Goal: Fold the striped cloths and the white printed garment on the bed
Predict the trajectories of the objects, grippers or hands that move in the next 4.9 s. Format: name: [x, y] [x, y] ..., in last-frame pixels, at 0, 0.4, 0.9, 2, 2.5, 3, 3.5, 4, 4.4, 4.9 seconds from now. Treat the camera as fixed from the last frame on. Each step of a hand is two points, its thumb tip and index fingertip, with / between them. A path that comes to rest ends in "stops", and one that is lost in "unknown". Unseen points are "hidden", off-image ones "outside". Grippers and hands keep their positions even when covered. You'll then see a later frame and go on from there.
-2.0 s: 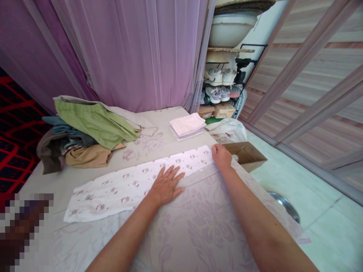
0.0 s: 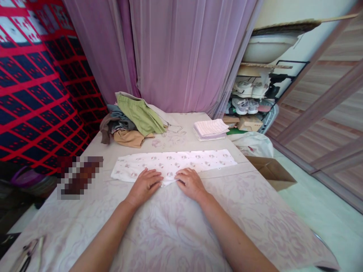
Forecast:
white printed garment: [172, 164] [173, 163] [173, 160] [177, 157] [179, 157] [180, 159] [180, 159] [176, 160] stops
left hand: [159, 184]/[163, 179] [160, 183]/[163, 178] [160, 175]/[161, 170] [165, 165]/[162, 169] [165, 162]/[164, 166] [164, 158]/[163, 161] [162, 172]/[163, 171] [164, 181]/[168, 174] [170, 185]/[171, 173] [173, 188]/[175, 177]
right hand: [177, 181]/[174, 181] [171, 179]/[170, 180] [172, 167]/[170, 169] [172, 159]/[170, 159] [173, 160]/[170, 158] [168, 169]/[167, 159] [170, 171]/[168, 170] [180, 160]/[177, 160] stops

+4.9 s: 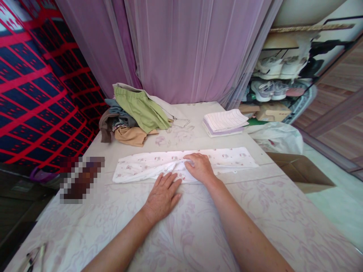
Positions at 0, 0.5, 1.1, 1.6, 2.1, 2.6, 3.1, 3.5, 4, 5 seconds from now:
left hand: [179, 194]/[182, 181] [179, 194]/[181, 180] [179, 194]/[181, 180] [175, 190]/[176, 178] [156, 184]/[159, 176] [141, 176]/[142, 173] [138, 176]/[137, 175] [137, 170]/[136, 168] [121, 182]/[115, 174] [118, 174]/[122, 166]
right hand: [186, 161]/[183, 159] [184, 159]/[186, 163] [185, 160]/[185, 161] [188, 169]/[187, 171] [192, 178]/[188, 181] [193, 179]/[189, 180] [191, 176]/[190, 178] [193, 173]/[191, 175] stops

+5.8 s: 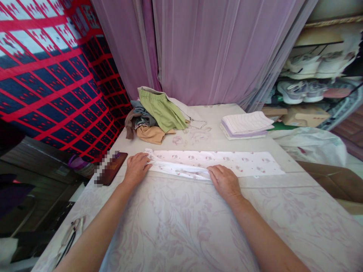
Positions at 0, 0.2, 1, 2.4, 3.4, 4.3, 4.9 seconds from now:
left hand: [150, 165]/[150, 163] [151, 166]/[155, 159] [162, 171]/[168, 171] [197, 175]/[200, 175] [191, 176]/[198, 176] [196, 175]/[199, 175] [197, 174]/[198, 175]
right hand: [210, 171]/[207, 171] [210, 173]/[206, 173] [209, 176]/[204, 177] [217, 176]/[214, 176] [220, 176]/[215, 177] [210, 182]/[206, 180] [210, 176]/[211, 180]

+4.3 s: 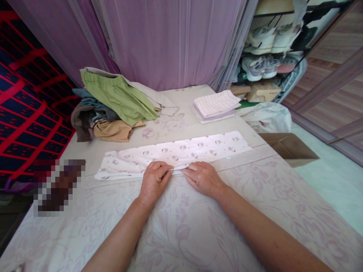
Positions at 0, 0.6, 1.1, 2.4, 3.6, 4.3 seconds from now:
left hand: [171, 170]/[174, 169] [171, 170]/[173, 170] [173, 171]/[174, 171] [158, 178]/[161, 176] [127, 174]/[132, 171] [123, 178]/[127, 177]
right hand: [186, 175]/[182, 173] [186, 168]/[187, 171] [188, 167]/[188, 168] [179, 179]/[173, 178] [180, 177]/[173, 174] [180, 176]/[173, 174]

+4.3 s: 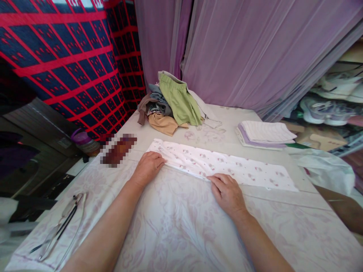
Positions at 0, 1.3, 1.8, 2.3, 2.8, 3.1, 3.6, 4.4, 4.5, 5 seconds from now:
left hand: [164, 163]/[166, 163] [171, 167]/[170, 156] [182, 162]/[182, 155] [191, 166]/[187, 152] [217, 170]/[217, 160] [227, 179]/[226, 168] [220, 163]/[213, 152] [174, 148]/[172, 140] [178, 153]/[177, 148] [191, 172]/[190, 173]
right hand: [214, 183]/[206, 178] [195, 160]/[195, 153] [207, 164]/[206, 156] [229, 164]/[228, 154] [235, 165]/[236, 156] [236, 165]/[236, 156] [237, 164]/[237, 156] [260, 165]/[255, 158] [255, 167]/[248, 161] [217, 181]/[216, 180]

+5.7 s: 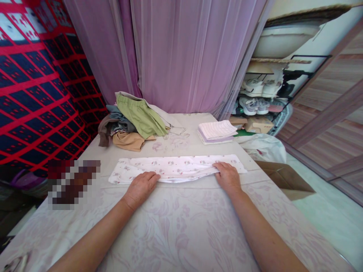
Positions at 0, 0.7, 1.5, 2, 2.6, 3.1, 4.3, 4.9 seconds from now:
left hand: [154, 181]/[158, 179] [145, 150]/[144, 153] [132, 163]/[126, 164] [152, 174]/[154, 164] [150, 173]/[153, 166] [158, 182]/[161, 174] [156, 179]/[156, 168] unknown
right hand: [219, 172]/[213, 166] [238, 156]/[235, 158] [234, 160]/[240, 156] [210, 160]/[207, 154] [181, 163]/[180, 156] [170, 167]/[170, 157] [189, 169]/[191, 160] [217, 169]/[221, 161]

